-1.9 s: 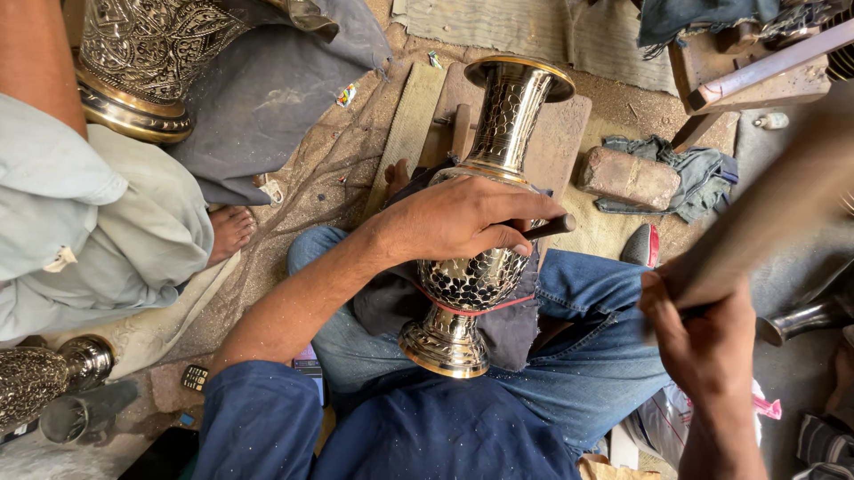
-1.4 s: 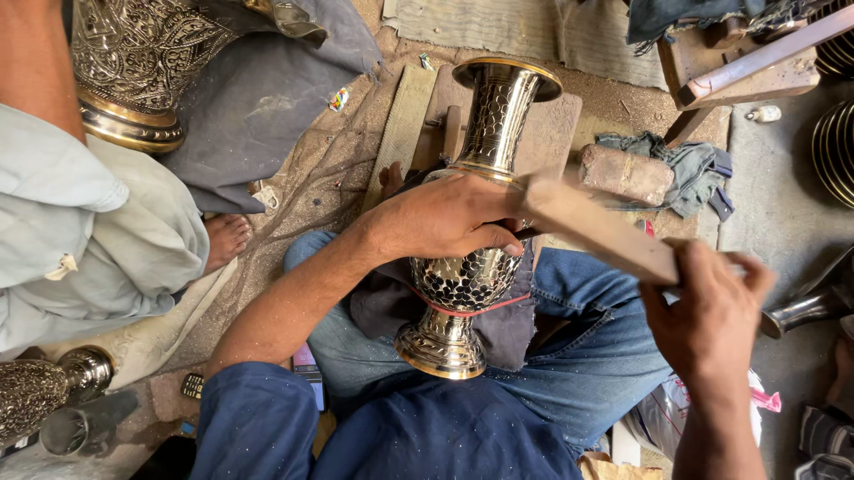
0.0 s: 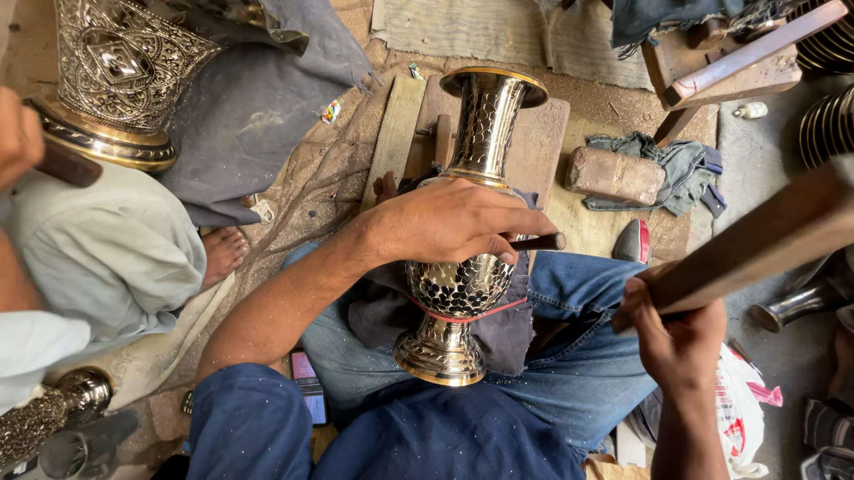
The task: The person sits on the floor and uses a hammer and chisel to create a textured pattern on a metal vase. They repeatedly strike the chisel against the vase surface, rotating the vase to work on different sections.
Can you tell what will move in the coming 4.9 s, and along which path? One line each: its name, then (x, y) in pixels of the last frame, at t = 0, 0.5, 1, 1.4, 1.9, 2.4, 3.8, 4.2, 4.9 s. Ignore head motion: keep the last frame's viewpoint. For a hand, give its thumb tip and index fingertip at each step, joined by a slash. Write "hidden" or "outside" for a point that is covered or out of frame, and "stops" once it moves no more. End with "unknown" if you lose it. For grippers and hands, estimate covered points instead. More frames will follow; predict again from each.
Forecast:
wooden mallet stick: (747, 247) (638, 257) (757, 246) (743, 257) (654, 194) (593, 222) (668, 155) (603, 212) (648, 204)
small metal chisel: (535, 243) (536, 245) (494, 195) (465, 212) (470, 225) (477, 232) (487, 228) (494, 230) (501, 232)
left hand: (518, 263)/(553, 229) (513, 265)/(555, 239) (500, 225)/(525, 193) (477, 233)/(483, 197) (483, 241)/(477, 213) (486, 241)/(484, 210) (490, 251)/(496, 211) (493, 250)/(496, 217) (496, 249)/(503, 212)
right hand: (627, 289)/(646, 274) (624, 290)/(644, 280) (771, 295)/outside (743, 303)/(776, 315) (642, 299)/(674, 255) (625, 258)/(612, 198) (615, 250)/(675, 198) (627, 278)/(653, 218) (628, 262)/(676, 214)

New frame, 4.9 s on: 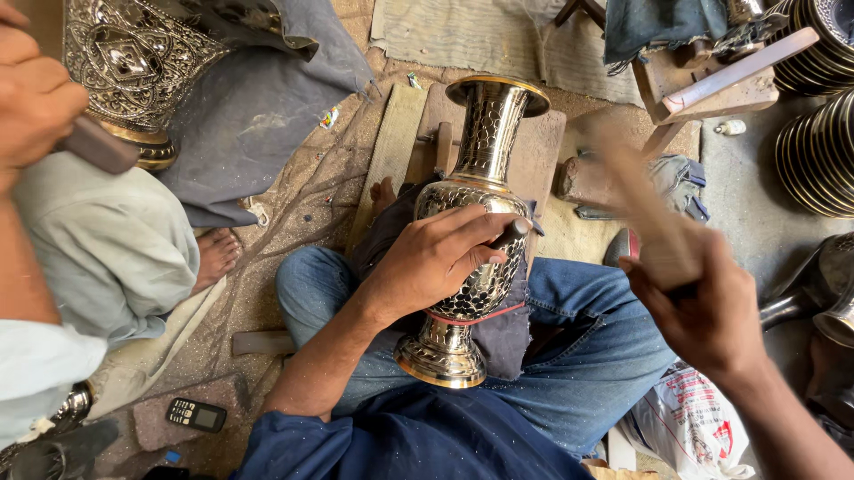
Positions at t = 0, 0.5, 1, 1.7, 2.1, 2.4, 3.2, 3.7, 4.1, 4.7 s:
wooden mallet stick: (647, 213) (621, 208) (759, 158) (591, 234) (608, 249) (586, 228) (759, 234) (673, 262) (726, 309) (690, 126)
small metal chisel: (508, 237) (490, 238) (471, 239) (477, 253) (478, 254) (484, 246) (497, 241) (501, 245) (450, 222) (469, 232)
left hand: (503, 254)/(512, 218) (475, 231)/(474, 202) (480, 254)/(481, 222) (484, 260)/(481, 239) (483, 259)/(484, 229) (485, 261)/(487, 233) (495, 263)/(507, 224) (495, 265)/(510, 231) (468, 241)/(467, 214) (478, 255)/(481, 221)
right hand: (627, 269)/(674, 224) (641, 284)/(674, 224) (613, 239)/(627, 213) (634, 261)/(644, 226) (630, 268)/(646, 242) (642, 288)/(667, 253) (726, 308)/(736, 272) (694, 331)/(728, 295) (617, 315)/(641, 297) (606, 250)/(616, 221)

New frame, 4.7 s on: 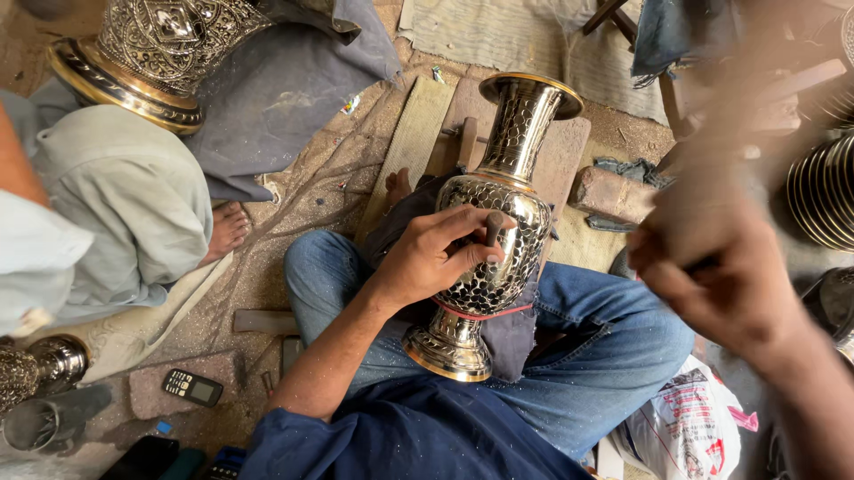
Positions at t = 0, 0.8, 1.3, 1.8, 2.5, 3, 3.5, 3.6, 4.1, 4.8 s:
wooden mallet stick: (727, 147) (594, 224) (672, 167) (602, 229) (611, 244) (647, 249) (614, 253) (780, 250) (693, 212) (790, 212)
small metal chisel: (492, 232) (496, 238) (506, 237) (505, 235) (509, 234) (518, 236) (517, 240) (521, 238) (509, 210) (496, 210)
left hand: (499, 255)/(506, 222) (501, 256)/(513, 222) (501, 258)/(512, 220) (501, 256)/(513, 211) (501, 258)/(518, 213) (508, 259)/(524, 220) (507, 257)/(527, 222) (507, 258)/(529, 223) (514, 240)/(526, 195) (510, 230)/(507, 195)
right hand: (630, 261)/(643, 233) (644, 272)/(650, 228) (683, 238)/(726, 188) (640, 260)/(653, 236) (656, 302)/(685, 267) (692, 304)/(717, 264) (659, 296)/(678, 271) (658, 292)/(671, 279) (668, 285)/(703, 266) (680, 229)/(708, 195)

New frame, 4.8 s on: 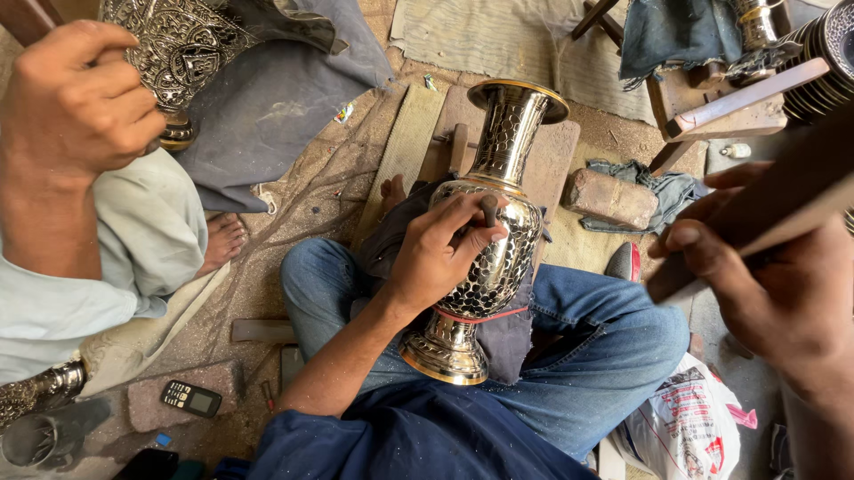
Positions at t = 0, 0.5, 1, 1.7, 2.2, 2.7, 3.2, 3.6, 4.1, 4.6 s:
wooden mallet stick: (767, 207) (649, 167) (643, 216) (664, 199) (639, 227) (607, 214) (605, 203) (573, 200) (620, 186) (564, 172)
small metal chisel: (488, 215) (493, 213) (501, 212) (507, 212) (513, 213) (514, 221) (521, 224) (520, 226) (489, 220) (489, 219)
left hand: (503, 234)/(498, 200) (506, 235)/(504, 192) (506, 237)/(506, 194) (512, 235)/(510, 202) (513, 240)/(519, 194) (513, 244)/(523, 199) (514, 247)/(524, 206) (514, 247)/(524, 210) (497, 242)/(501, 207) (496, 243)/(498, 208)
right hand: (665, 227)/(690, 193) (693, 272)/(727, 239) (725, 253)/(734, 225) (708, 286)/(738, 258) (698, 272)/(720, 252) (652, 246)/(667, 221) (634, 218)/(652, 196) (628, 248)/(644, 224) (685, 247)/(680, 179) (634, 261)/(643, 213)

